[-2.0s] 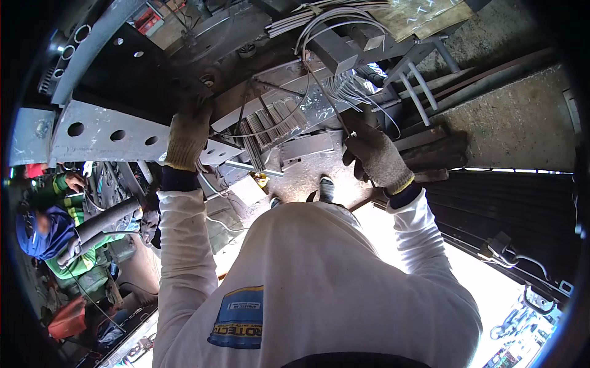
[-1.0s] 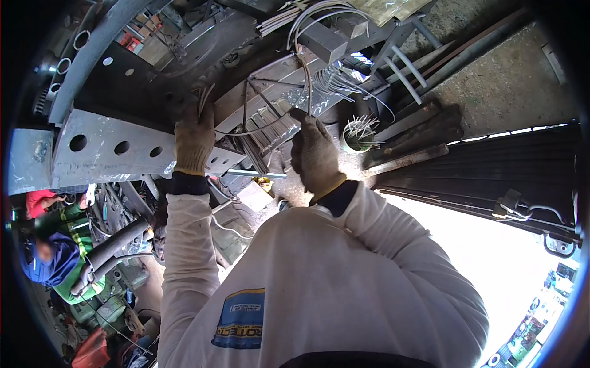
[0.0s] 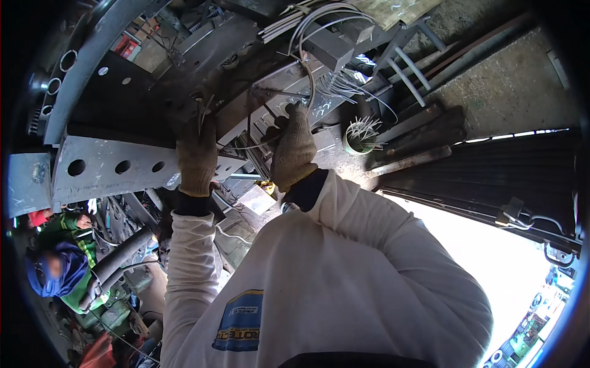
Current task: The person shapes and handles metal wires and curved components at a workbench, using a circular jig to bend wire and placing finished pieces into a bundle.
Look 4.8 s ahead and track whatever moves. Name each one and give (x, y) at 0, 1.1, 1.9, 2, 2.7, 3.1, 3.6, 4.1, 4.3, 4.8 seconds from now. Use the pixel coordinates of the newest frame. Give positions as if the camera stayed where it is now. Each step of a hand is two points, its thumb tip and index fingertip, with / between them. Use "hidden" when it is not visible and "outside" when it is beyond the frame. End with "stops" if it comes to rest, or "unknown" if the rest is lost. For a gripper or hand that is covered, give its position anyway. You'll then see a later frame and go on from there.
small bunch of bent metal wires: (202, 116) (201, 121) (200, 114) (198, 116) (193, 122) (271, 159) (290, 185) (328, 172) (339, 167) (330, 167)
single curved metal wire: (311, 99) (313, 98) (309, 86) (307, 86) (318, 98) (283, 138) (314, 168) (340, 137) (341, 134) (334, 118)
left hand: (207, 128)/(210, 113) (209, 123)/(205, 110) (203, 127)/(203, 116) (204, 127)/(202, 115) (202, 136)/(202, 121) (290, 170)/(284, 158) (293, 196)/(286, 186) (332, 176)/(321, 162) (348, 176)/(337, 159) (336, 177)/(330, 165)
right hand: (302, 107)/(285, 108) (306, 108)/(287, 109) (301, 98)/(289, 100) (307, 92)/(284, 101) (309, 109)/(299, 114) (276, 176)/(268, 171) (325, 173)/(323, 145) (343, 132)/(334, 132) (343, 122)/(331, 120) (335, 145)/(323, 136)

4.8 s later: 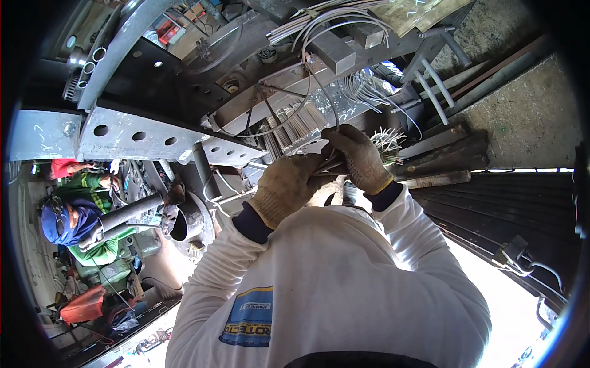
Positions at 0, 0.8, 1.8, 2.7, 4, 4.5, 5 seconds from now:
small bunch of bent metal wires: (323, 167) (317, 168) (282, 158) (292, 150) (280, 133) (293, 129) (292, 121)
single curved metal wire: (336, 121) (328, 109) (318, 97) (314, 99) (311, 94) (313, 89) (313, 89)
left hand: (327, 177)/(323, 165) (315, 176)/(312, 166) (273, 165)/(274, 144) (279, 155)/(287, 135) (266, 137)/(275, 126) (279, 139)/(283, 127) (289, 133)/(279, 119)
right hand: (333, 147)/(324, 137) (338, 82)/(298, 99) (336, 89)/(303, 95) (320, 101)/(293, 101) (305, 103)/(293, 108) (312, 93)/(296, 104) (306, 99)/(292, 105)

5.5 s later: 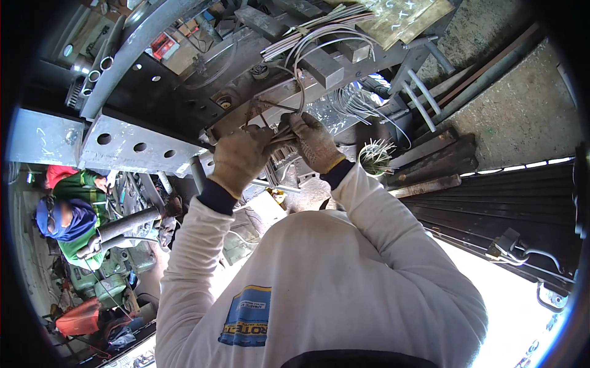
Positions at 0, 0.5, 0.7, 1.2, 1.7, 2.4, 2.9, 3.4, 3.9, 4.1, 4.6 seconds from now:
small bunch of bent metal wires: (280, 138) (258, 165) (237, 169) (225, 174) (216, 168) (238, 177) (236, 184) (236, 240) (220, 267) (244, 286) (299, 322)
bundle of curved metal rods: (323, 31) (323, 31) (323, 31) (323, 31) (316, 39) (313, 40) (313, 28) (328, 80) (280, 196) (268, 228) (283, 236)
left hand: (279, 146)/(267, 135) (261, 170)/(252, 161) (242, 171)/(236, 165) (228, 179)/(227, 171) (227, 173)/(228, 168) (249, 180)/(249, 176) (246, 187)/(247, 186) (177, 221)/(197, 202) (225, 275)/(236, 266) (253, 290)/(258, 282) (300, 319)/(305, 317)
right hand: (295, 113)/(285, 121) (293, 126)/(290, 138) (281, 144)/(273, 156) (371, 36)/(370, 35) (342, 31)/(335, 19) (334, 33)/(327, 21) (340, 28)/(338, 15) (362, 93)/(350, 75) (321, 190)/(304, 185) (303, 215)/(290, 214) (300, 236)/(305, 232)

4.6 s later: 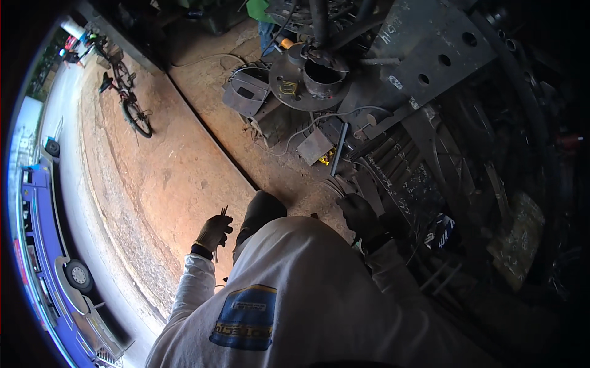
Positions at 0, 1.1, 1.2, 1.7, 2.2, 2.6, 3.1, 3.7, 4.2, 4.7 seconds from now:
small bunch of bent metal wires: (222, 216) (206, 172) (209, 175) (219, 181) (238, 166) (241, 166) (234, 172) (229, 181) (232, 187) (220, 203)
bundle of curved metal rods: (338, 187) (415, 186) (448, 190) (492, 190) (491, 190) (489, 191) (490, 189) (490, 189) (493, 197) hidden
left hand: (228, 217)/(230, 221) (210, 176)/(208, 180) (213, 177)/(211, 181) (223, 185)/(220, 191) (241, 175)/(238, 175) (241, 174)/(236, 176) (234, 180)/(229, 182) (230, 190)/(225, 192) (234, 195)/(229, 199) (223, 208)/(220, 213)
right hand: (339, 202)/(340, 205) (401, 203)/(405, 203) (440, 212)/(442, 209) (491, 199)/(492, 196) (488, 202)/(503, 196) (491, 204)/(499, 199) (491, 198)/(497, 194) (495, 201)/(503, 198) (498, 207)/(506, 204) (502, 221)/(508, 214)

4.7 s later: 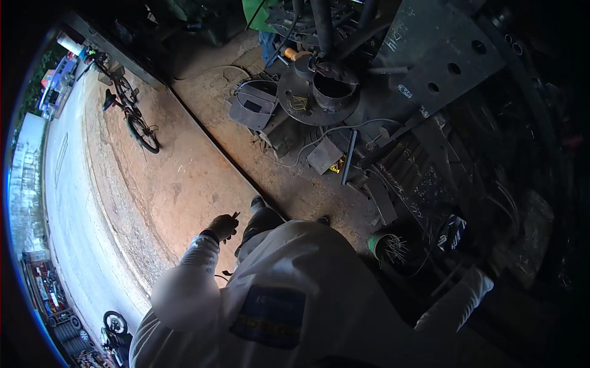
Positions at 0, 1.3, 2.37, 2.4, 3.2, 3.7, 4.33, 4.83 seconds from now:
small bunch of bent metal wires: (234, 217) (165, 151) (189, 35) (193, 29) outside outside (378, 5) (389, 8)
bundle of curved metal rods: hidden (214, 108) (243, 13) (246, 12) hidden hidden (307, 14) (354, 19)
dark plastic stool: hidden hidden (324, 1) (324, 1) (324, 1) outside (399, 2) (399, 2)
left hand: (238, 222)/(235, 227) (166, 152)/(168, 160) (189, 35)/(188, 40) (193, 30)/(192, 35) outside outside (377, 5)/(374, 5) (391, 9)/(388, 10)
right hand: (512, 229)/(518, 221) (218, 113)/(223, 115) (238, 20)/(239, 20) (240, 19)/(241, 20) outside outside/(295, 1) (307, 9)/(302, 12) (352, 14)/(346, 18)

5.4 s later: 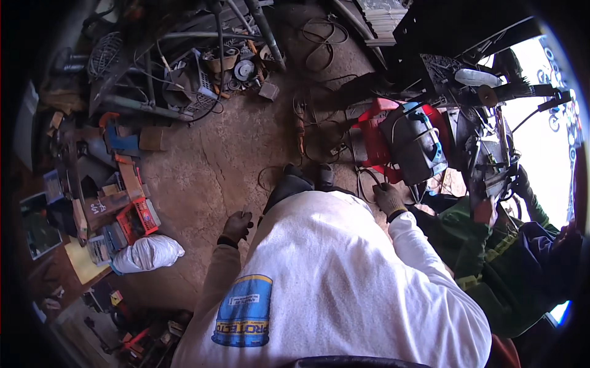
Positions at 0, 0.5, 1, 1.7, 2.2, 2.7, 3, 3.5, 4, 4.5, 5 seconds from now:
small bunch of bent metal wires: (243, 214) (217, 185) (227, 173) hidden hidden (287, 30) outside hidden hidden hidden hidden
bundle of curved metal rods: (372, 175) (358, 118) (310, 32) outside outside outside outside outside outside outside outside
left hand: (250, 212)/(249, 216) (225, 184)/(225, 190) (231, 175)/(235, 178) (311, 147)/(318, 153) (299, 82)/(307, 84) (293, 25)/(295, 27) outside outside/(156, 3) outside/(160, 1) outside outside
right hand: (375, 187)/(378, 190) (358, 128)/(360, 128) (306, 44)/(306, 41) outside outside outside outside outside outside outside outside

